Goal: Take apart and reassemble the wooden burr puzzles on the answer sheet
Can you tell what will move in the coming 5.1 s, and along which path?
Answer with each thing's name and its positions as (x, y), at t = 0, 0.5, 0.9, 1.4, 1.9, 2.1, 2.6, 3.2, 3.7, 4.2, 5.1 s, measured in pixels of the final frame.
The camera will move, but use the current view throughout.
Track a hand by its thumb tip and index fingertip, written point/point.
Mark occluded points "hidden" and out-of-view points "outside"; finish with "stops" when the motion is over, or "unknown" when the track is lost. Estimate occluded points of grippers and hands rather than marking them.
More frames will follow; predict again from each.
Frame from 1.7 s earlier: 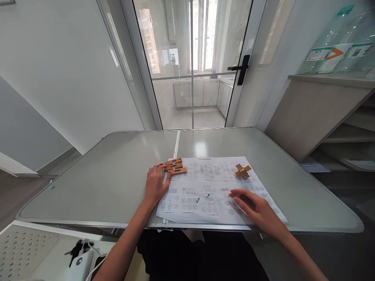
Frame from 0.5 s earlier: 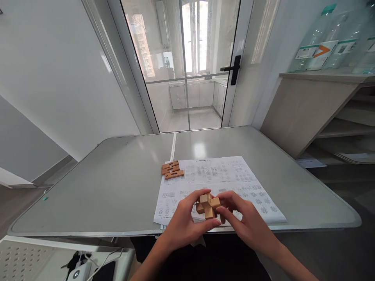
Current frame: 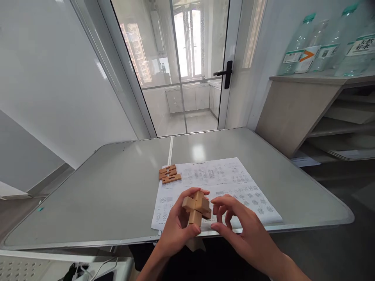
light notched wooden block: (196, 209) (200, 205) (208, 209) (208, 206) (210, 223) (213, 234) (210, 219) (212, 220) (185, 192) (169, 195) (169, 197)
light notched wooden block: (197, 206) (201, 203) (208, 206) (207, 204) (208, 216) (213, 225) (212, 212) (218, 216) (219, 216) (201, 199) (182, 206)
light notched wooden block with mark: (198, 207) (200, 203) (209, 207) (210, 204) (213, 221) (219, 232) (213, 215) (215, 219) (215, 219) (199, 197) (183, 209)
left hand: (204, 232)/(202, 192) (206, 218)/(205, 190) (218, 230)/(210, 194) (219, 227)/(208, 192) (217, 254)/(220, 206) (211, 267)/(229, 215) (221, 245)/(217, 197) (228, 259)/(217, 200) (192, 201)/(188, 178) (176, 200)/(165, 188) (187, 218)/(181, 188)
right hand: (212, 222)/(209, 208) (211, 210)/(207, 213) (216, 213)/(206, 217) (214, 212)/(206, 211) (216, 229)/(216, 249) (226, 244)/(214, 263) (223, 222)/(210, 230) (227, 230)/(219, 238) (225, 226)/(214, 233) (204, 201)/(204, 211) (191, 213)/(185, 212)

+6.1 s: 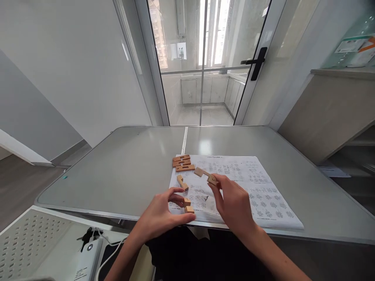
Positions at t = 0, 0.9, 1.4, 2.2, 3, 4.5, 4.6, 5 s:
light notched wooden block: (188, 205) (177, 185) stops
light notched wooden block with mark: (206, 176) (187, 179) stops
left hand: (194, 216)/(185, 191) (183, 190)/(173, 175) (172, 191)/(164, 176) (169, 187)/(167, 181) (184, 168)/(183, 160) (181, 170)/(182, 162) (180, 169)/(182, 162) (179, 167)/(181, 161)
right hand: (211, 186)/(209, 182) (192, 184)/(190, 184) (214, 194)/(209, 192) (242, 197)/(239, 197) stops

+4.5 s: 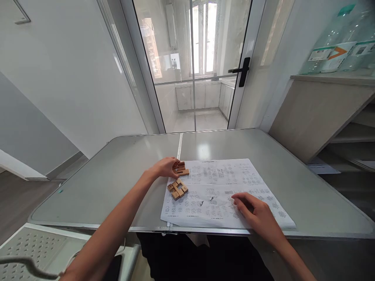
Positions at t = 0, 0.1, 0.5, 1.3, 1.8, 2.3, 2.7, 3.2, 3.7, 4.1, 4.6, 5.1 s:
reddish wooden slat with notched slot: (178, 164) (178, 163) (179, 163) (181, 158) (224, 182) (223, 187) (221, 191) (216, 188) (208, 185) (218, 192) stops
reddish slotted wooden slat: (182, 173) (181, 171) (181, 168) (183, 162) (230, 188) (237, 190) (229, 195) (229, 200) (231, 196) (227, 187) stops
reddish wooden slat with notched slot: (179, 168) (179, 167) (179, 165) (183, 160) (231, 185) (227, 192) (223, 200) stops
left hand: (178, 177)/(179, 169) (177, 176)/(179, 169) (176, 174)/(177, 168) (185, 167)/(184, 161) (223, 192)/(225, 187) (232, 200)/(233, 189) (227, 201)/(222, 187) (213, 186)/(213, 182) (207, 186)/(207, 181) (213, 195)/(212, 189) (218, 197)/(219, 203) (216, 196)/(217, 202)
right hand: (235, 200)/(233, 201) (236, 200)/(233, 201) (236, 200)/(233, 201) (237, 198)/(233, 200) (240, 193)/(238, 192) (236, 190)/(235, 190) (236, 193)/(237, 193) (236, 194)/(238, 195) (241, 191)/(242, 193) (235, 191)/(234, 188) (231, 194)/(229, 187) (229, 197)/(227, 192)

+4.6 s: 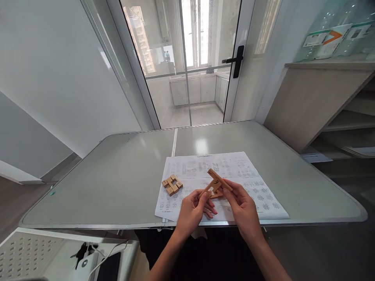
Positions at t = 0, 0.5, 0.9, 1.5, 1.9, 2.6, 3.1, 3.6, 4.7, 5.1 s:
reddish wooden slat with notched slot: (211, 189) (210, 190) (207, 189) (205, 190) (204, 191) (208, 190) (208, 188) (208, 189) (202, 185) (201, 183)
reddish slotted wooden slat: (220, 180) (219, 182) (215, 184) (214, 186) (213, 185) (208, 188) (207, 190) (206, 193) (201, 189) (200, 188)
reddish wooden slat with notched slot: (216, 195) (216, 195) (216, 195) (216, 195) (216, 195) (216, 195) (216, 195) (216, 195) (213, 191) (230, 188)
left hand: (211, 192)/(213, 197) (209, 191)/(211, 196) (209, 192)/(211, 196) (208, 192)/(203, 191) (206, 191)/(200, 193) (207, 193)/(210, 197) (207, 192)/(208, 199) (206, 192)/(210, 198) (201, 190)/(203, 199) (200, 190)/(202, 199)
right hand: (225, 188)/(223, 181) (222, 191)/(221, 187) (220, 194)/(218, 188) (219, 196)/(217, 189) (217, 195)/(216, 191) (216, 197)/(212, 193) (215, 202)/(211, 196) (215, 204)/(213, 203) (219, 196)/(217, 193) (235, 187)/(233, 188)

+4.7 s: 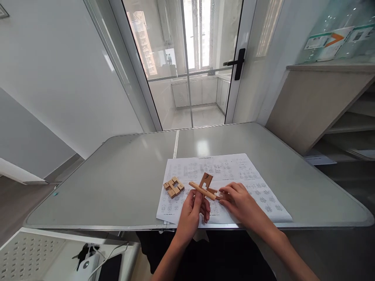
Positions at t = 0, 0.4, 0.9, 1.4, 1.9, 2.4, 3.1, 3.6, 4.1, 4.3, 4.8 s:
reddish wooden slat with notched slot: (203, 187) (203, 185) (198, 183) (195, 183) (195, 183) (202, 187) (223, 170) (247, 158) stops
reddish slotted wooden slat: (203, 190) (202, 190) (198, 188) (194, 187) (195, 188) (204, 193) (223, 170) (247, 158) stops
reddish wooden slat with notched slot: (214, 193) (232, 190) (223, 191) (200, 191) (198, 191) (200, 192) (222, 170) (247, 159) stops
left hand: (202, 192)/(204, 201) (202, 191)/(204, 201) (197, 189)/(200, 197) (194, 189)/(198, 196) (194, 190)/(194, 202) (200, 194)/(204, 205) (206, 196)/(210, 204) (208, 198)/(210, 206) stops
right hand: (221, 198)/(219, 195) (237, 189)/(235, 190) (225, 194)/(218, 197) (209, 193)/(198, 190) (209, 191)/(200, 188) (208, 192)/(207, 195) (232, 172)/(230, 174) (251, 159)/(254, 160) (235, 188)/(234, 190) stops

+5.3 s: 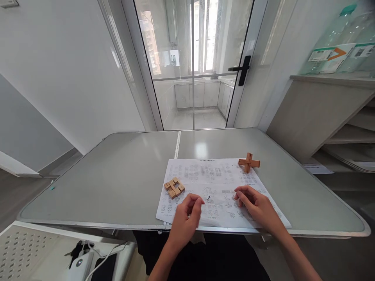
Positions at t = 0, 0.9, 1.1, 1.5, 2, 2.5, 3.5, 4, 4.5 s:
light notched wooden block: (175, 188) (175, 189) (176, 190) (185, 196) (203, 203) stops
light notched wooden block: (170, 190) (172, 193) (173, 195) (182, 200) (200, 206) (196, 204) (198, 243) (198, 249) (200, 249)
light notched wooden block with mark: (179, 185) (180, 186) (181, 187) (191, 194) (213, 204) (213, 205) (204, 245) (204, 250) (206, 250)
left hand: (200, 199)/(203, 206) (182, 191)/(177, 180) (183, 192)/(178, 181) (193, 203)/(188, 186) (212, 224)/(203, 191) (204, 219)/(200, 194) outside/(208, 243) outside/(213, 247) outside/(217, 248)
right hand: (237, 192)/(235, 195) (238, 193)/(236, 195) (238, 193)/(236, 195) (237, 193)/(236, 195) (236, 193)/(235, 195) (214, 216)/(209, 192) (213, 272)/(193, 226) outside/(196, 232) outside/(200, 233)

